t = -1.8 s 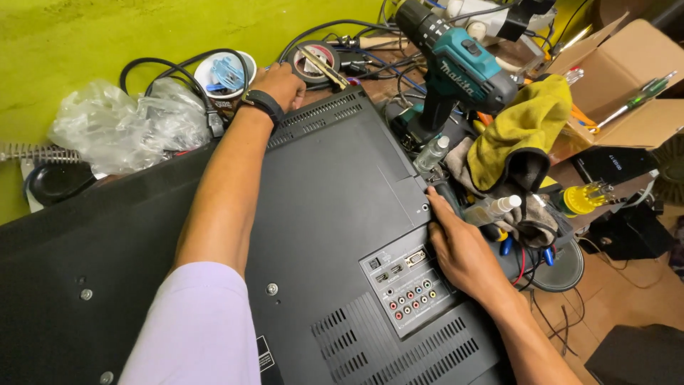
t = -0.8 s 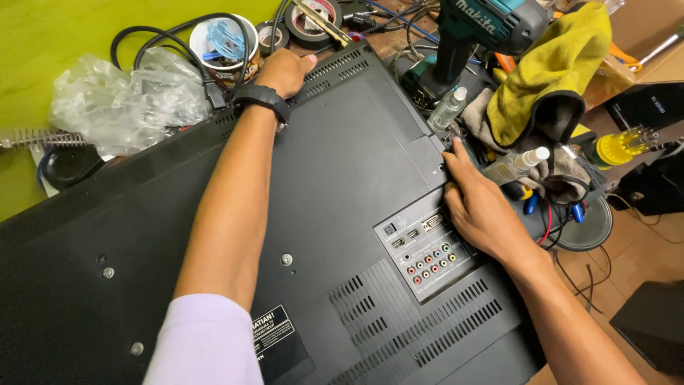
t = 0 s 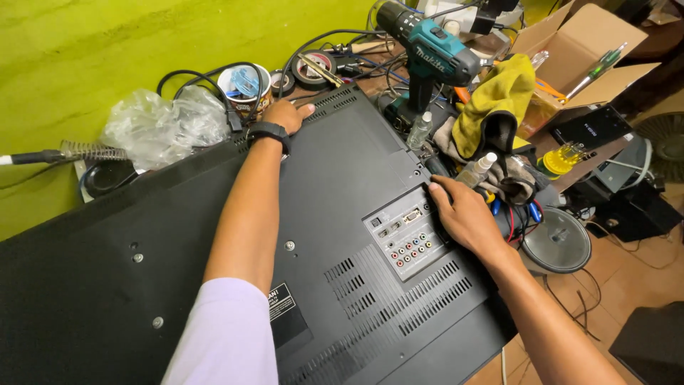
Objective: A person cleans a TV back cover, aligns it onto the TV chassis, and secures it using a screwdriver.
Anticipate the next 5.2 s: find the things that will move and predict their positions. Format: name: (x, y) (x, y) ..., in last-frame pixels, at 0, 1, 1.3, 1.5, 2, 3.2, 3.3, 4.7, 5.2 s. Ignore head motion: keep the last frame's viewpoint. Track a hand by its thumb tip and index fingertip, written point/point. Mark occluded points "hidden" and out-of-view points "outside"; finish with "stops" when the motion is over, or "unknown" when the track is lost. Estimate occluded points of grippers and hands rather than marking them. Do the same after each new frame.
black TV back cover: (240, 283) (241, 286) (241, 284) (246, 284) (264, 282) (275, 282) (274, 284) (278, 269) (266, 247)
left hand: (314, 104)/(289, 114) (305, 108)/(288, 107) (278, 124)/(273, 120) (253, 138)/(245, 132) (222, 145)/(213, 157) (207, 151)/(199, 162) (196, 159)/(193, 162) outside outside/(5, 276)
right hand: (435, 187)/(431, 177) (439, 205)/(433, 185) (427, 191)/(424, 173) (368, 163)/(362, 144) (266, 130)/(277, 123) (252, 122)/(272, 126) (254, 121)/(270, 124) (53, 233)/(75, 219) (15, 233)/(90, 216)

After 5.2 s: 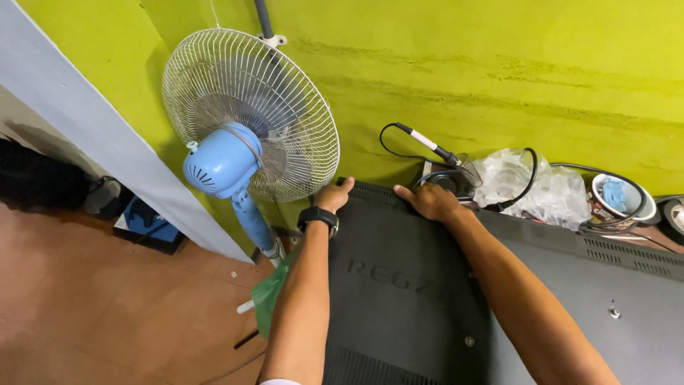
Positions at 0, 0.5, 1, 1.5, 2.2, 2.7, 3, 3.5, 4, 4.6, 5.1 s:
black TV back cover: (540, 353) (541, 357) (541, 368) (533, 352) (561, 384) outside (545, 363) (579, 376) outside outside outside
left hand: (354, 175)/(340, 192) (349, 171)/(332, 190) (335, 198)/(318, 216) (317, 243)/(299, 253) (314, 289)/(301, 311) (316, 316)/(298, 342) (299, 316)/(284, 341) outside/(281, 374) outside outside outside
right hand: (398, 187)/(419, 204) (392, 189)/(403, 202) (392, 188)/(406, 199) (401, 174)/(413, 179) (498, 295)/(483, 258) (495, 307)/(484, 270) (501, 306)/(493, 269) (455, 384)/(458, 346) outside outside outside

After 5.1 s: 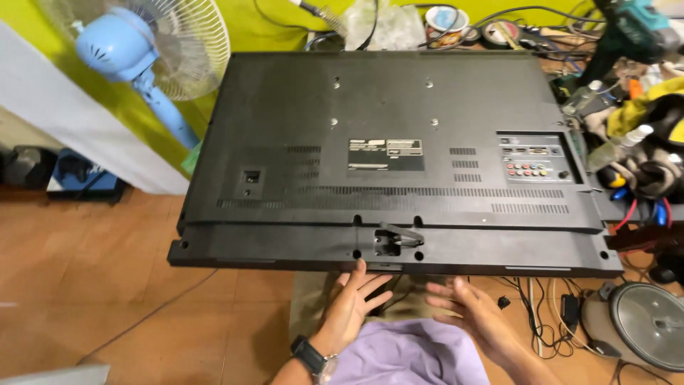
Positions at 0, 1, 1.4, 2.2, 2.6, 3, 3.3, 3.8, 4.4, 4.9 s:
screwdriver with black and green handle: (579, 148) (579, 148) (579, 148) (579, 148) (579, 148) (593, 160) (616, 153) (578, 173) (635, 140) outside
left hand: (354, 268)/(368, 271) (407, 266)/(402, 282) (418, 262)/(429, 266) (409, 267)/(423, 274) (408, 270)/(414, 283) (443, 301)/(468, 314) (482, 285)/(503, 298) (538, 249)/(529, 211) (542, 215)/(555, 198) (617, 190)/(622, 189)
right hand: (464, 281)/(441, 284) (555, 252)/(533, 249) (550, 257)/(531, 257) (590, 263)/(575, 264) (591, 224)/(578, 233) (607, 217)/(583, 228) (625, 216)/(602, 220) (514, 275)/(505, 264) (617, 180)/(662, 132) outside

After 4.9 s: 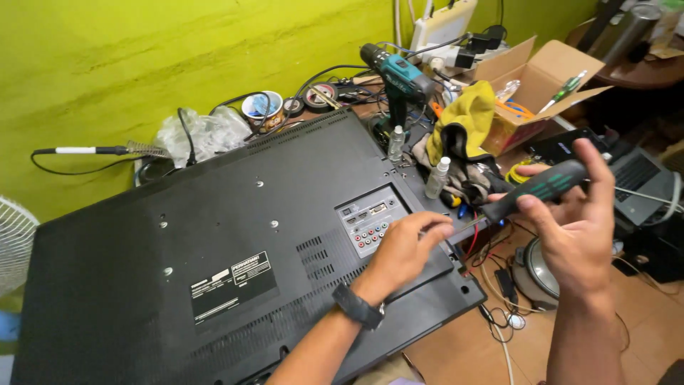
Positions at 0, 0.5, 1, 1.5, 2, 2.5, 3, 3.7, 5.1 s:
screwdriver with black and green handle: (513, 201) (654, 232) (609, 234) (481, 214) (460, 193) (440, 171) (362, 161) (340, 160) (352, 170)
small screw: hidden hidden (445, 223) (385, 228) (367, 214) (359, 215) (353, 216) hidden hidden
left hand: (442, 229)/(448, 223) (456, 201)/(454, 204) (439, 228)/(438, 219) (383, 238)/(383, 231) (364, 227)/(363, 217) (359, 226)/(357, 208) (351, 222)/(356, 210) (354, 219)/(355, 209) (363, 227)/(361, 218)
right hand: (528, 205)/(581, 145) (653, 236)/outside (624, 227)/outside (523, 197)/(590, 166) (516, 169)/(583, 137) (467, 174)/(550, 99) (366, 178)/(373, 115) (351, 170)/(341, 114) (346, 154)/(333, 117)

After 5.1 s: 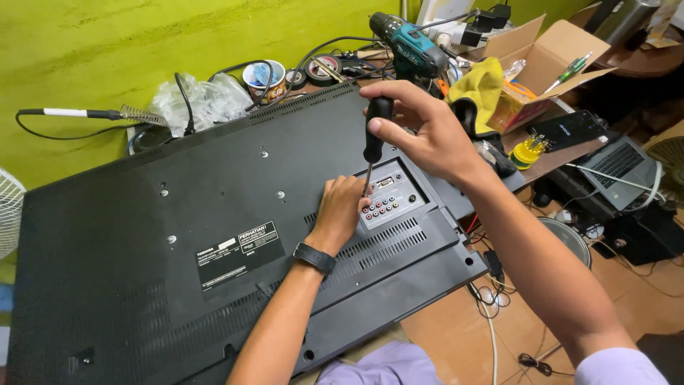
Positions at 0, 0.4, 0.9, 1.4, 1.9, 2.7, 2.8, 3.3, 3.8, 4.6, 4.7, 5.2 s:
screwdriver with black and green handle: (375, 141) (387, 127) (503, 143) (497, 164) (509, 172) (491, 170) (497, 170) (496, 166) (501, 167) (487, 170) stops
left hand: (370, 203)/(369, 194) (381, 197)/(372, 194) (463, 214)/(461, 208) (461, 223)/(453, 218) (484, 216)/(475, 196) (471, 200)/(479, 198) (477, 203)/(477, 198) (472, 201)/(478, 199) (484, 206)/(475, 200) (466, 209)/(465, 205) (464, 210)/(465, 209) (475, 209)/(468, 210)
right hand: (373, 124)/(362, 84) (390, 117)/(383, 68) (504, 144)/(532, 91) (500, 160)/(528, 114) (499, 167)/(537, 124) (499, 169)/(501, 119) (489, 161)/(506, 116) (508, 163)/(508, 114) (506, 155)/(522, 106) (497, 171)/(505, 114) (505, 170)/(499, 122) (492, 168)/(506, 122)

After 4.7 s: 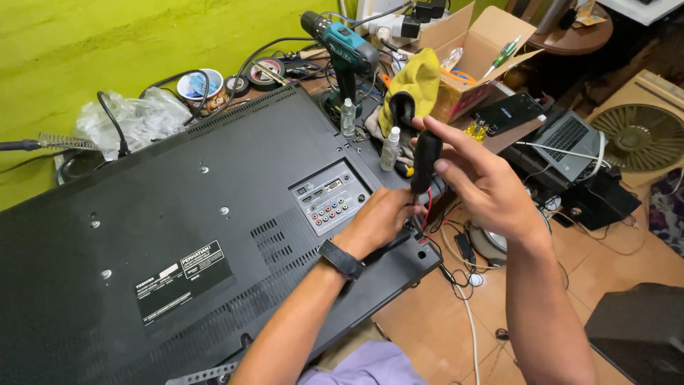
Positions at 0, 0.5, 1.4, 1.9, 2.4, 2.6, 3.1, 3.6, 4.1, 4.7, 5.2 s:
screwdriver with black and green handle: (424, 171) (427, 169) (435, 183) (436, 175) (441, 178) (436, 178) (432, 176) (446, 176) (441, 175) (441, 182) (435, 182)
right hand: (440, 169)/(427, 121) (427, 169)/(433, 121) (443, 187)/(437, 137) (425, 178)/(437, 136) (427, 180)/(450, 140) (439, 185)/(442, 137) (435, 185)/(437, 135) (423, 170)/(451, 131) (428, 174)/(463, 135) (441, 189)/(438, 135) (433, 190)/(424, 137)

